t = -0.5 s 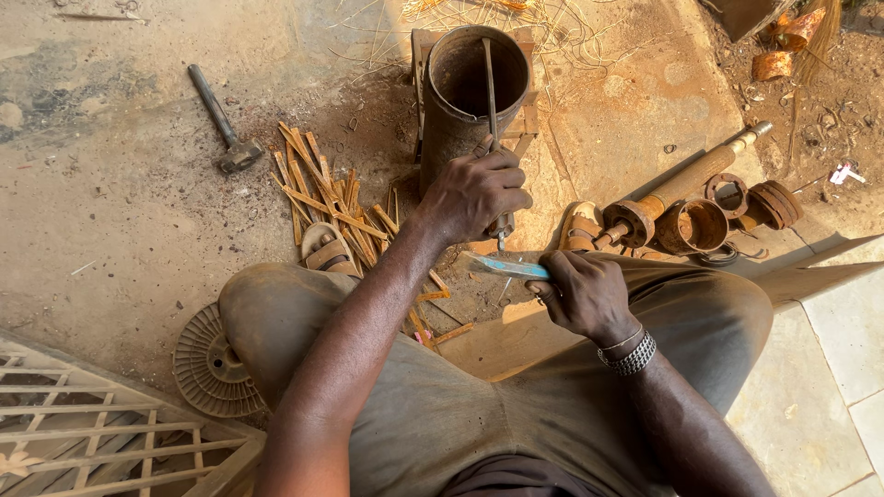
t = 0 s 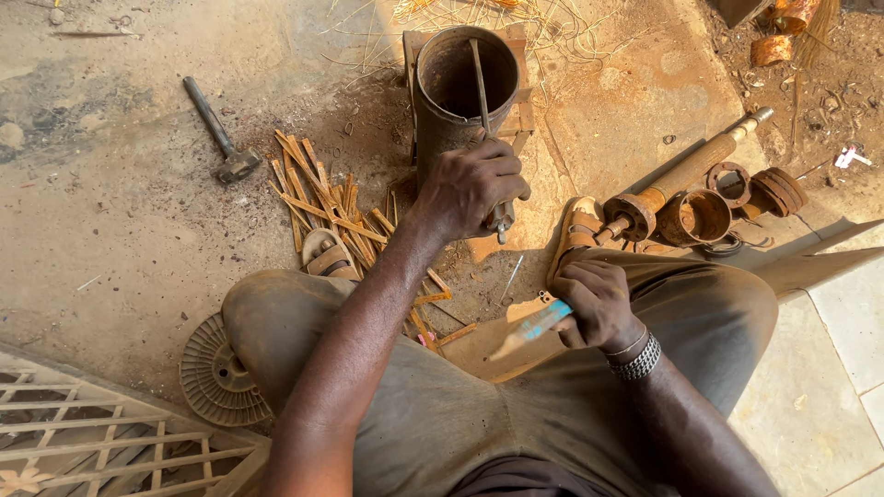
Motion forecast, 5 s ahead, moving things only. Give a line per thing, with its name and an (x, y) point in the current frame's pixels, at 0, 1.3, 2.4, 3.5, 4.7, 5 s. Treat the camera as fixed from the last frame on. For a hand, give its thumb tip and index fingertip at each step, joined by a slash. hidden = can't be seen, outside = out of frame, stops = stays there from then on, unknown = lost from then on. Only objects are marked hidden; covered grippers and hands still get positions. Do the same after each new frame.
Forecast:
long screwdriver with brown handle: (488, 138) (497, 134) (496, 136) (533, 200) (613, 174) (612, 176)
blue metal chisel: (546, 319) (573, 310) (593, 255) (563, 231) (640, 222) (638, 222)
rusty metal cylinder housing: (461, 117) (461, 117) (461, 117) (461, 117) (452, 119) (450, 103)
left hand: (513, 190)/(516, 192) (528, 179)/(525, 188) (538, 165)/(526, 180) (516, 274)/(574, 236) (497, 126)/(472, 136) (485, 102)/(463, 105)
right hand: (542, 305)/(557, 287) (552, 292)/(565, 278) (579, 259)/(582, 255) (543, 258)/(527, 240) (618, 239)/(590, 209) (614, 239)/(591, 211)

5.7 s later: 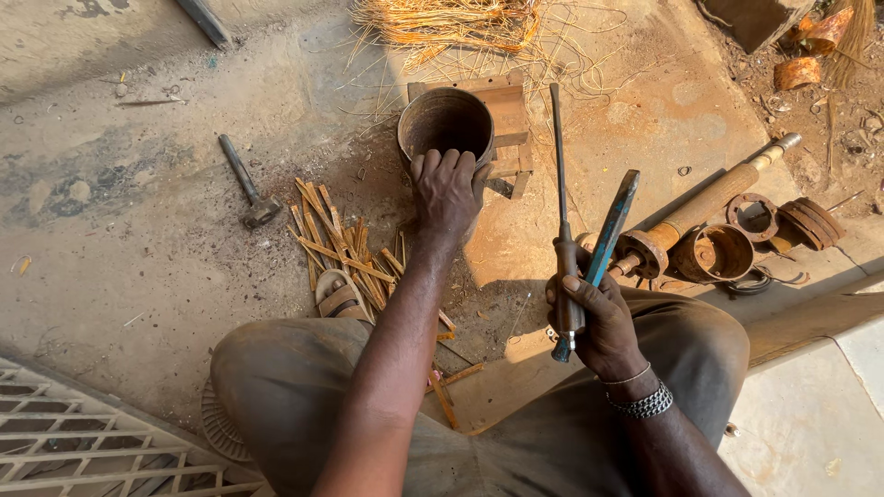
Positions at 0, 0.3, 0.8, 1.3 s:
long screwdriver with brown handle: (565, 224) (516, 234) (484, 208) (476, 195)
blue metal chisel: (598, 264) (558, 262) (579, 253) (581, 275)
left hand: (491, 164)/(469, 168) (495, 231)/(474, 149) (522, 273)/(541, 266) (544, 259)/(542, 228)
right hand: (569, 280)/(558, 247) (538, 272)/(521, 249) (598, 247)/(549, 248) (581, 276)/(561, 276)

